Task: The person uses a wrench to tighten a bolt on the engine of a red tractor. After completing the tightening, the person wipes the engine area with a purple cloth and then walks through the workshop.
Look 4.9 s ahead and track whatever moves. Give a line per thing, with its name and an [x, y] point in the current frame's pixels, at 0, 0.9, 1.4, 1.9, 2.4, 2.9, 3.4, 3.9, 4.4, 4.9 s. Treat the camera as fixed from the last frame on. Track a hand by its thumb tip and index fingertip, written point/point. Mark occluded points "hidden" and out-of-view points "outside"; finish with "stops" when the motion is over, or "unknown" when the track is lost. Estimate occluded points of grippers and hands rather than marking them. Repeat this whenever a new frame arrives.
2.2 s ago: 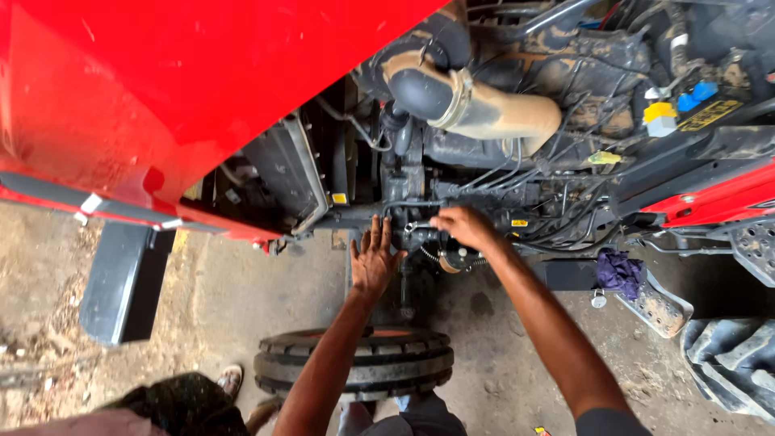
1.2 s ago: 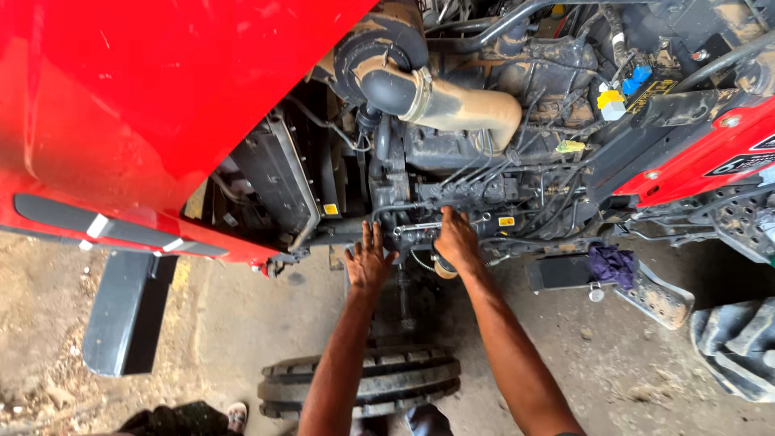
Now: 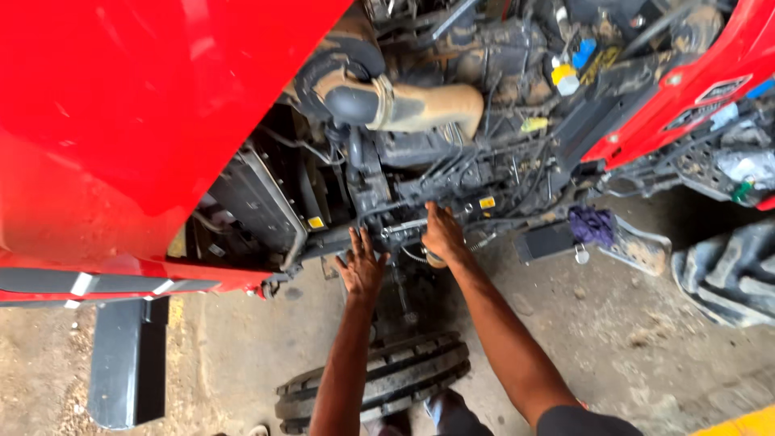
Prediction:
silver ring wrench: [426, 222] [437, 212] [567, 344] [715, 333] [764, 210] [709, 137] [730, 134] hidden hidden hidden
purple cloth: [592, 225] [592, 225] [592, 225] [592, 225] [592, 221] [565, 227] [519, 244] [546, 280] [480, 289] [429, 282]
left hand: [386, 253]/[360, 227] [387, 254]/[377, 226] [427, 290]/[423, 280] [652, 312]/[648, 312] [625, 224]/[629, 208] [579, 216]/[573, 205] [530, 246]/[525, 237] [579, 281]/[567, 271] [496, 311]/[484, 299] [398, 310]/[395, 306]
right hand: [430, 232]/[428, 205] [421, 213]/[431, 216] [550, 329]/[546, 337] [712, 334]/[697, 327] [753, 215]/[746, 210] [722, 136]/[737, 123] [691, 193]/[686, 195] [571, 266]/[562, 267] [495, 277]/[485, 277] [381, 240]/[380, 233]

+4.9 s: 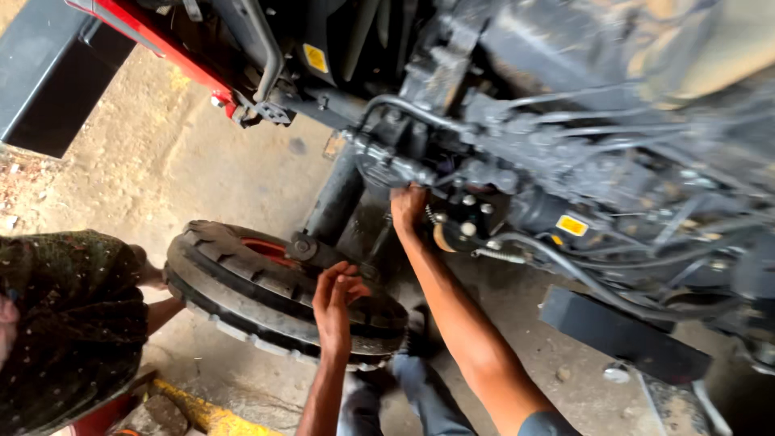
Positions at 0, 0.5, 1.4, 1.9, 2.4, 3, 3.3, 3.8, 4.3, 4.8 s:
purple cloth: [411, 271] [368, 216] [364, 125] [363, 139] [420, 128] [420, 219] [376, 172] [363, 137] [343, 234] [371, 188]
left hand: [340, 276]/[345, 265] [305, 244]/[317, 237] [273, 206]/[294, 197] [298, 209]/[317, 205] [287, 198]/[308, 194] [324, 209]/[342, 206] [306, 213]/[324, 210] [285, 215]/[304, 211] [291, 258]/[295, 217] [362, 183]/[370, 165]
right hand: [401, 173]/[408, 163] [361, 210]/[368, 212] [348, 150]/[363, 126] [368, 141]/[366, 136] [431, 153]/[432, 141] [433, 233]/[437, 225] [383, 216]/[379, 161] [352, 125]/[368, 130] [341, 225]/[345, 212] [428, 269]/[423, 258]

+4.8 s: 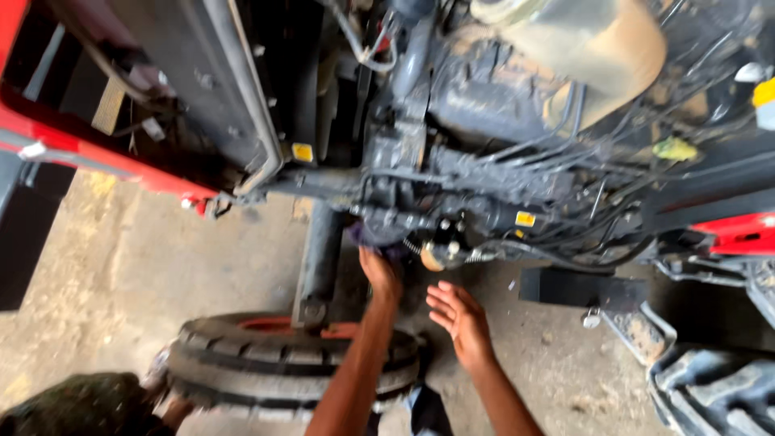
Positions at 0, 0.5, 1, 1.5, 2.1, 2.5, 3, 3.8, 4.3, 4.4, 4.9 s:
purple cloth: [369, 240] [372, 254] [432, 223] [411, 304] [411, 258] [415, 260] [437, 256] hidden hidden hidden hidden
left hand: [370, 240]/[371, 222] [361, 257]/[365, 244] [419, 227]/[415, 216] [437, 263]/[439, 246] [443, 231]/[455, 217] [447, 238]/[455, 219] [448, 238]/[455, 224] [452, 228]/[456, 223] [454, 226]/[459, 220] stops
right hand: [451, 292]/[441, 284] [478, 286]/[464, 282] [489, 276]/[474, 273] [475, 200]/[489, 206] [472, 208]/[489, 203] [475, 209]/[490, 205] [474, 203]/[488, 213] [474, 196]/[488, 205] [474, 201]/[491, 199] [487, 208]/[495, 193] [491, 204]/[485, 197]

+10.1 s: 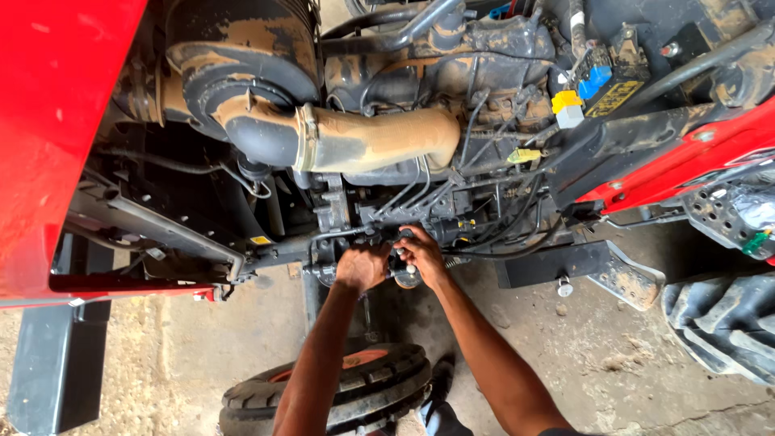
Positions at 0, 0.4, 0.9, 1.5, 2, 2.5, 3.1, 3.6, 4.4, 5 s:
purple cloth: hidden hidden hidden hidden hidden hidden hidden [364, 299] [369, 293] [375, 283]
left hand: [385, 260]/[385, 251] [385, 263]/[385, 249] [384, 259]/[383, 252] [384, 258]/[384, 253] [382, 259]/[382, 256] [383, 262]/[384, 252] [381, 261]/[379, 255] [386, 262]/[392, 242] [382, 253]/[380, 217] [377, 251]/[360, 216]

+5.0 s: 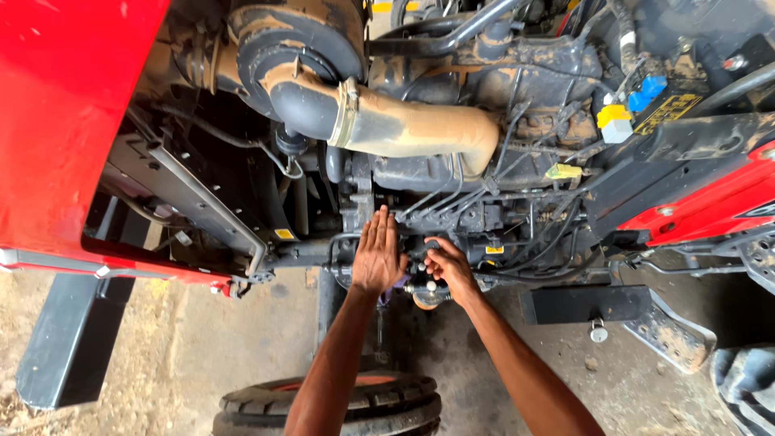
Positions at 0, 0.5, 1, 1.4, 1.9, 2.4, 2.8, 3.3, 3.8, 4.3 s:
left hand: [401, 253]/[387, 214] [394, 235]/[380, 213] [400, 240]/[389, 207] [400, 240]/[388, 206] [403, 241]/[396, 218] [401, 249]/[407, 214] stops

